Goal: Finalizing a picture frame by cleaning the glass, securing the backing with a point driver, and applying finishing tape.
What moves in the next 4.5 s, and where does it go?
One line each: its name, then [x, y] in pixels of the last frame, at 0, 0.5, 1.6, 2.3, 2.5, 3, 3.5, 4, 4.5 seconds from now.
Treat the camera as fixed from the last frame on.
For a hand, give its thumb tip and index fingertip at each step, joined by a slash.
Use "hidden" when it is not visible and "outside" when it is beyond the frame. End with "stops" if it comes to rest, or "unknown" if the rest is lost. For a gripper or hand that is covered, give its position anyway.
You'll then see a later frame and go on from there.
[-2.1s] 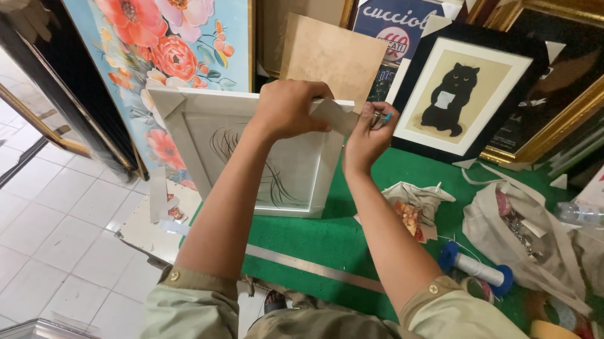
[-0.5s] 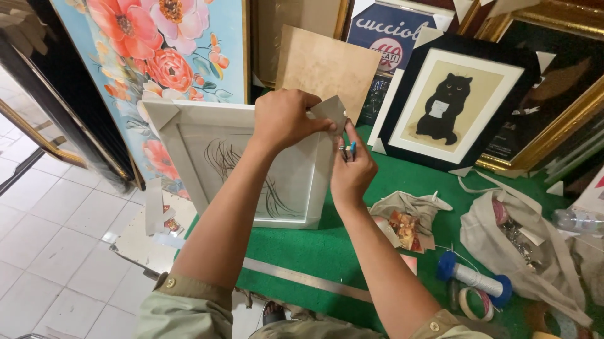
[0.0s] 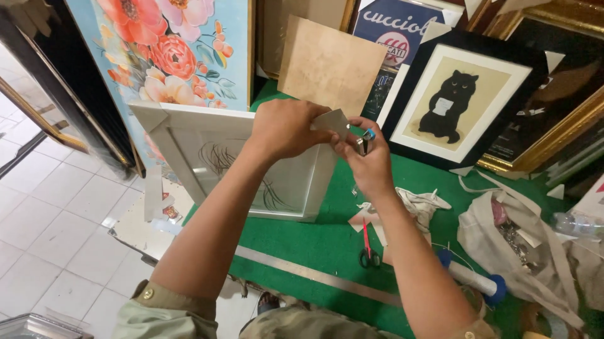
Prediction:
white framed portrait sketch: [241, 168] [232, 193] [212, 302] [211, 292] [216, 269] [237, 192] [257, 166] [261, 165] [246, 165]
cardboard corner protector: [332, 124] [330, 161] [317, 329] [319, 306] [320, 260] [336, 170] [341, 136] [338, 135] [338, 145]
blue and silver stapler: [364, 141] [367, 166] [325, 299] [339, 274] [366, 259] [370, 182] [366, 148] [359, 145] [362, 143]
left hand: [340, 135]/[318, 128] [341, 176]/[326, 164] [298, 325]/[315, 313] [304, 308]/[320, 299] [330, 277]/[323, 267] [337, 178]/[326, 167] [340, 126]/[329, 132] [332, 123]/[335, 127] [332, 136]/[330, 131]
right hand: [337, 145]/[350, 119] [338, 185]/[343, 152] [319, 325]/[317, 283] [322, 312]/[319, 262] [337, 271]/[335, 242] [352, 180]/[351, 165] [349, 147]/[358, 137] [344, 141]/[342, 119] [347, 147]/[345, 135]

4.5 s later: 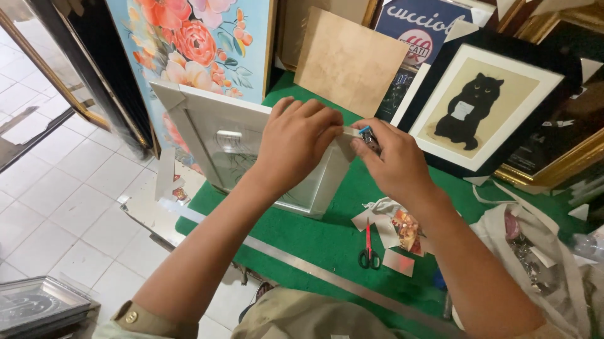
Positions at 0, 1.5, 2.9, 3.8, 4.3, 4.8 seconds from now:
white framed portrait sketch: [250, 151] [214, 232] [286, 146] [353, 59] [362, 56] [354, 55]
cardboard corner protector: [346, 139] [300, 246] [427, 5] stops
blue and silver stapler: [369, 138] [316, 265] [346, 182] [399, 82] [404, 74] [374, 141]
left hand: [338, 129]/[337, 123] [312, 294]/[301, 258] [217, 147]/[217, 144] [301, 33]/[298, 34] [320, 44]/[308, 31] [290, 140]/[286, 127]
right hand: [353, 142]/[353, 129] [310, 283]/[302, 256] [335, 176]/[342, 171] [390, 72]/[402, 71] [397, 67]/[410, 66] [368, 145]/[373, 135]

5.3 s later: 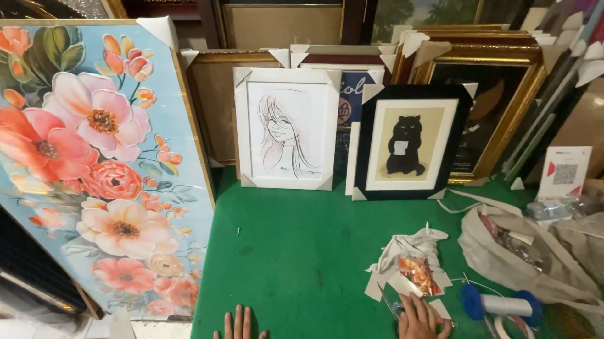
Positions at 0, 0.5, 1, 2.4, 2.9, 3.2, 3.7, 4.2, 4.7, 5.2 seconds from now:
blue and silver stapler: [398, 309] [399, 310] [460, 304] hidden hidden hidden hidden hidden hidden hidden
blue spool of white string: [502, 305] [502, 305] [502, 305] [558, 242] [511, 234] [537, 251] stops
narrow white masking tape roll: [512, 327] [512, 327] [512, 327] [512, 327] [512, 327] [512, 327] [544, 326] [581, 325] outside outside
wide tan tape roll: hidden outside outside outside outside outside outside [579, 318] outside outside
brown packing tape roll: hidden [588, 328] [588, 328] [588, 328] [588, 328] [588, 328] [588, 328] [588, 333] outside hidden
left hand: [268, 328]/[248, 307] [265, 328]/[246, 307] [428, 305]/[437, 322] [579, 223]/[552, 234] [500, 221]/[490, 231] [549, 224]/[523, 230] outside outside/[571, 325] outside/[598, 257] outside
right hand: [402, 315]/[401, 297] [404, 314]/[400, 303] [499, 281]/[481, 273] [571, 236]/[557, 232] [530, 251]/[526, 231] outside/[603, 274] outside [601, 328]/[593, 316] outside outside

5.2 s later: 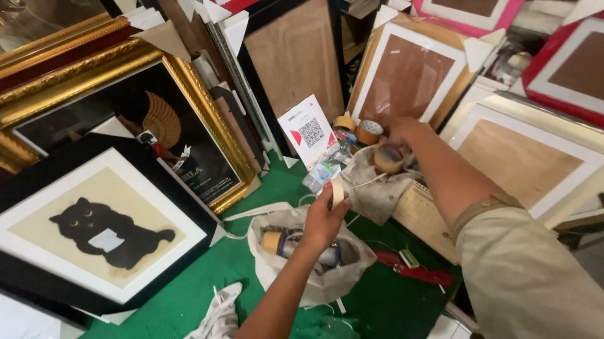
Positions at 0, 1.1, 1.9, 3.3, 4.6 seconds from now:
beige cloth tote bag: [307, 259] [307, 259] [296, 229] [290, 209] [292, 198]
narrow white masking tape roll: [337, 193] [283, 198] [285, 217] hidden hidden
clear plastic water bottle: [326, 169] [267, 152] [259, 150] stops
thin white scrap strips: [341, 305] [341, 305] [341, 305] [341, 305] [329, 332]
dark red-handled hand tool: [396, 263] [396, 263] [396, 263] [286, 208] hidden
left hand: [349, 198]/[347, 191] [296, 213]/[292, 206] [234, 200]/[237, 202] [278, 230]/[276, 224] outside
right hand: [385, 154]/[386, 141] [276, 162]/[272, 132] [315, 180]/[320, 176] [300, 186]/[298, 178] [301, 282]/[311, 277]

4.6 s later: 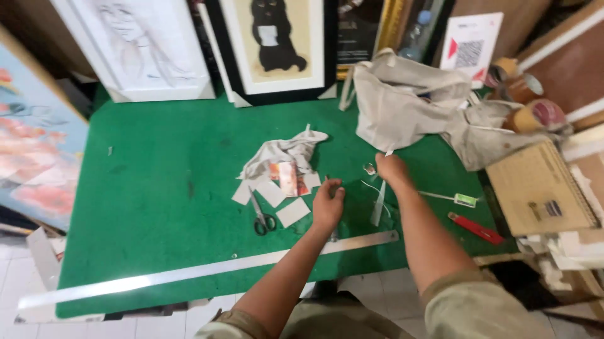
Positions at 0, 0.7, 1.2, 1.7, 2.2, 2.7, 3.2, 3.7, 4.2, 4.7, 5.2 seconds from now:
bunch of small cardboard pieces: [283, 190] [283, 190] [283, 190] [287, 186] [281, 178] [285, 165] [260, 184] [258, 188] [274, 192] [267, 175] [228, 180]
thin white scrap strips: [381, 196] [54, 190] hidden hidden hidden hidden hidden hidden hidden hidden hidden
left hand: [341, 190]/[340, 183] [30, 167]/[52, 178] [126, 204]/[114, 195] [259, 195]/[241, 177] [260, 183]/[261, 182] [258, 164]/[255, 164] [250, 175]/[248, 181] [244, 176]/[247, 181] [261, 179]/[261, 185] [238, 171]/[244, 172] [214, 169]/[216, 173]
right hand: [379, 157]/[383, 164] [48, 173]/[77, 172] [150, 171]/[156, 166] [285, 218]/[310, 198] [279, 186]/[284, 169] [270, 158]/[280, 154] [286, 182]/[288, 168] [291, 158]/[296, 158] [289, 184]/[303, 171] [262, 167]/[269, 166] [256, 180]/[262, 164]

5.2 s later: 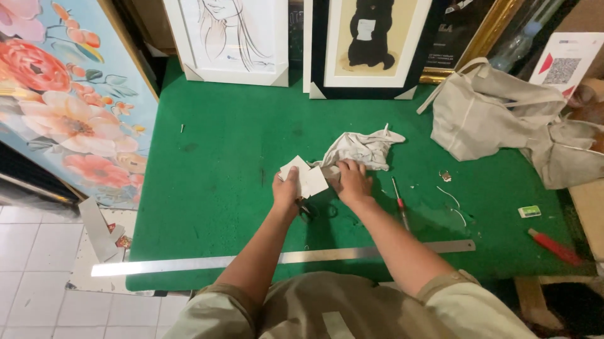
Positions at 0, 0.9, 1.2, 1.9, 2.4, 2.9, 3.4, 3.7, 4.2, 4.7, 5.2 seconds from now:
red and black scissors: [304, 210] [334, 199] [401, 191] [497, 235] outside outside outside outside hidden hidden hidden
red and clear screwdriver: [401, 204] [401, 204] [403, 197] [491, 225] outside outside outside outside hidden hidden hidden
bunch of small cardboard pieces: [305, 177] [322, 160] [330, 168] [428, 208] outside outside outside outside outside outside outside
left hand: [301, 165]/[297, 169] [327, 151]/[318, 157] [329, 156]/[317, 163] [424, 197]/[409, 194] outside outside outside outside outside outside outside
right hand: [331, 180]/[337, 165] [328, 182]/[330, 172] [400, 195]/[398, 192] [494, 233]/[494, 221] outside outside outside outside outside outside outside

